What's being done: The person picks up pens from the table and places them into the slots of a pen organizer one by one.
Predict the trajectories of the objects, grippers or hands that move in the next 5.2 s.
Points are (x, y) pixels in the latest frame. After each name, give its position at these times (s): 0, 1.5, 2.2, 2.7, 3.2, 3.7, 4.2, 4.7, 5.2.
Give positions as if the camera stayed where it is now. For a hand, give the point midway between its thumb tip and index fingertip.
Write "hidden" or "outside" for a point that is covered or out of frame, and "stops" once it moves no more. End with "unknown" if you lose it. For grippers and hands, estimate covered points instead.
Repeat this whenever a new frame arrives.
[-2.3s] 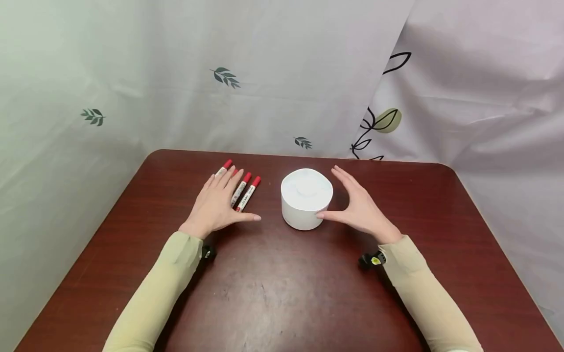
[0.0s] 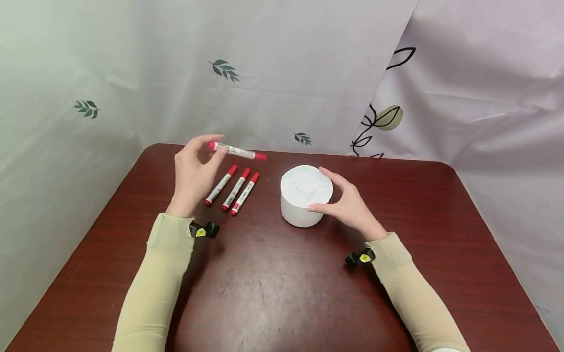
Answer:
white marker with red cap: (238, 152) (289, 170) (300, 163) stops
white marker with red cap: (221, 185) (221, 185) (221, 185) (221, 185) (221, 185) (218, 180) (222, 161) (228, 163) (240, 147)
left hand: (217, 141) (285, 162) (216, 163) (209, 188) (205, 196) (201, 190) (204, 173) (205, 153) (215, 135)

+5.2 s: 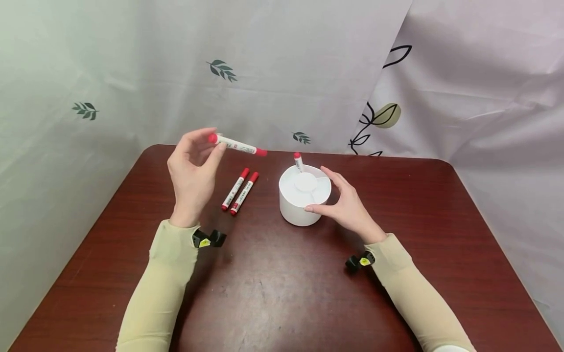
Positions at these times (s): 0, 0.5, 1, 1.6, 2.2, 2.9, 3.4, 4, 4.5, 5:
white marker with red cap: (238, 146) (262, 144) (274, 169) (282, 177) (282, 179) (309, 165) stops
left hand: (213, 135) (241, 133) (261, 158) (276, 169) (278, 172) (252, 174) (241, 173) (224, 172) (226, 189) (225, 196)

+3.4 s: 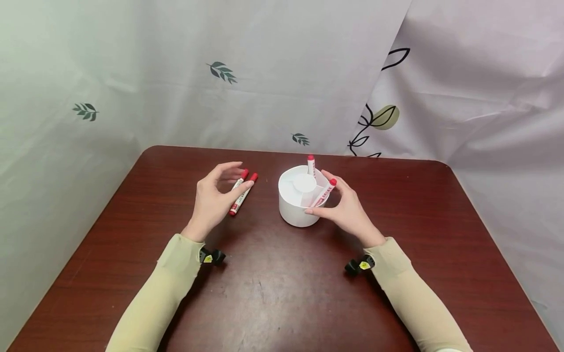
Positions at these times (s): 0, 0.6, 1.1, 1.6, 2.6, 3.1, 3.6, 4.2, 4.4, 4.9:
white marker with red cap: (238, 184) (238, 184) (238, 184) (235, 189) (231, 173) (236, 156) (248, 155) (270, 142) (279, 142) (283, 158)
left hand: (240, 173) (224, 173) (226, 190) (225, 197) (215, 183) (219, 166) (225, 153) (251, 130) (262, 128) (274, 143)

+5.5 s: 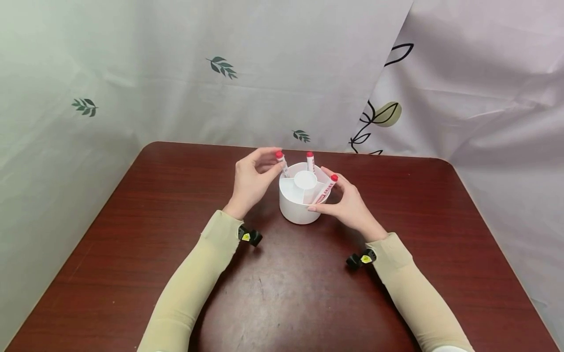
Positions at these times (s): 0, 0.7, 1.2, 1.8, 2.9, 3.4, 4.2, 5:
white marker with red cap: (245, 191) (245, 191) (245, 191) (245, 191) (249, 190) (242, 175) (243, 155) (267, 159)
left hand: (278, 157) (273, 159) (247, 176) (238, 187) (234, 204) (225, 186) (220, 147) (251, 146)

